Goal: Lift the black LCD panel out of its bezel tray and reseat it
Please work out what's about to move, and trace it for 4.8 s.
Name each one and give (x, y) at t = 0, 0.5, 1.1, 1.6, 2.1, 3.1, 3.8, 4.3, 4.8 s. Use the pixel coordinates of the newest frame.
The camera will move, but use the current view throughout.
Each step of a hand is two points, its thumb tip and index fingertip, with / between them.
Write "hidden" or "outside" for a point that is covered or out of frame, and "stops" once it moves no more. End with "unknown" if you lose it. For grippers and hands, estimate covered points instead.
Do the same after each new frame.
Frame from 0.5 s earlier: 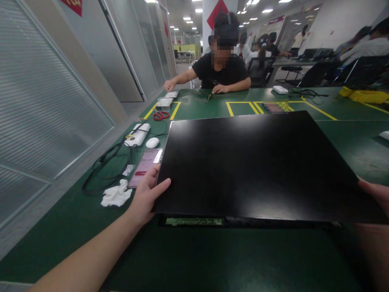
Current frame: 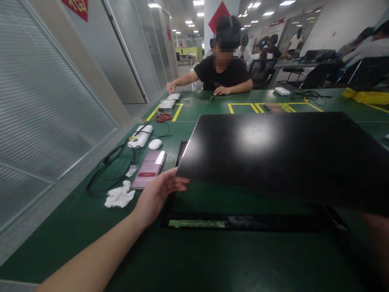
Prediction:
black LCD panel: (299, 155) (341, 148) (355, 151) (352, 153) (339, 150) (340, 149) (271, 154) (232, 174) (221, 174)
left hand: (167, 171)/(183, 171) (180, 186)/(189, 204) (192, 209)/(198, 215) (194, 214)/(199, 216) (192, 212)/(200, 215) (191, 209)/(198, 213) (163, 163)/(181, 169) (160, 172)/(162, 164) (160, 171)/(162, 158)

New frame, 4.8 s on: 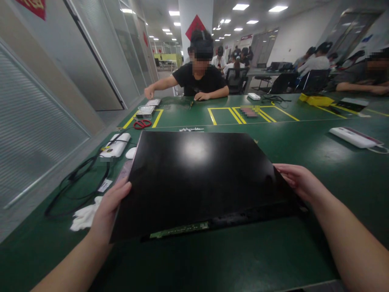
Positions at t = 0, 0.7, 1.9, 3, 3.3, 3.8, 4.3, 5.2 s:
black LCD panel: (202, 177) (202, 179) (205, 179) (213, 177) (213, 176) (214, 176) (214, 176) (217, 178)
left hand: (137, 181)/(140, 167) (140, 184)/(140, 169) (152, 189)/(148, 172) (156, 181)/(157, 170) (156, 181)/(157, 167) (159, 182)/(159, 167) (161, 183)/(161, 168) (165, 193)/(165, 181)
right hand: (275, 170)/(270, 170) (277, 167)/(276, 159) unknown

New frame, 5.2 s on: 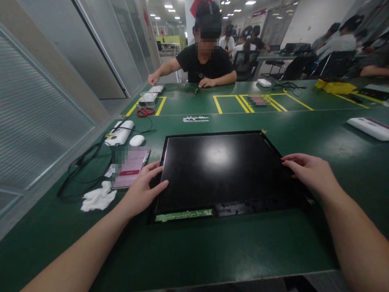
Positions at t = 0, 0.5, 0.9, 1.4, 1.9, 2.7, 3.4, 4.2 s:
left hand: (169, 180)/(168, 169) (167, 179)/(168, 169) (167, 180)/(168, 170) (167, 180)/(167, 169) (166, 181)/(168, 168) (168, 182)/(169, 168) (162, 180)/(169, 169) (162, 176)/(161, 159)
right hand: (284, 162)/(280, 162) (286, 161)/(282, 161) (285, 162)/(282, 161) (285, 162)/(282, 162) (285, 163)/(282, 162) (284, 161)/(283, 157) (276, 165)/(276, 159) (277, 165)/(276, 160)

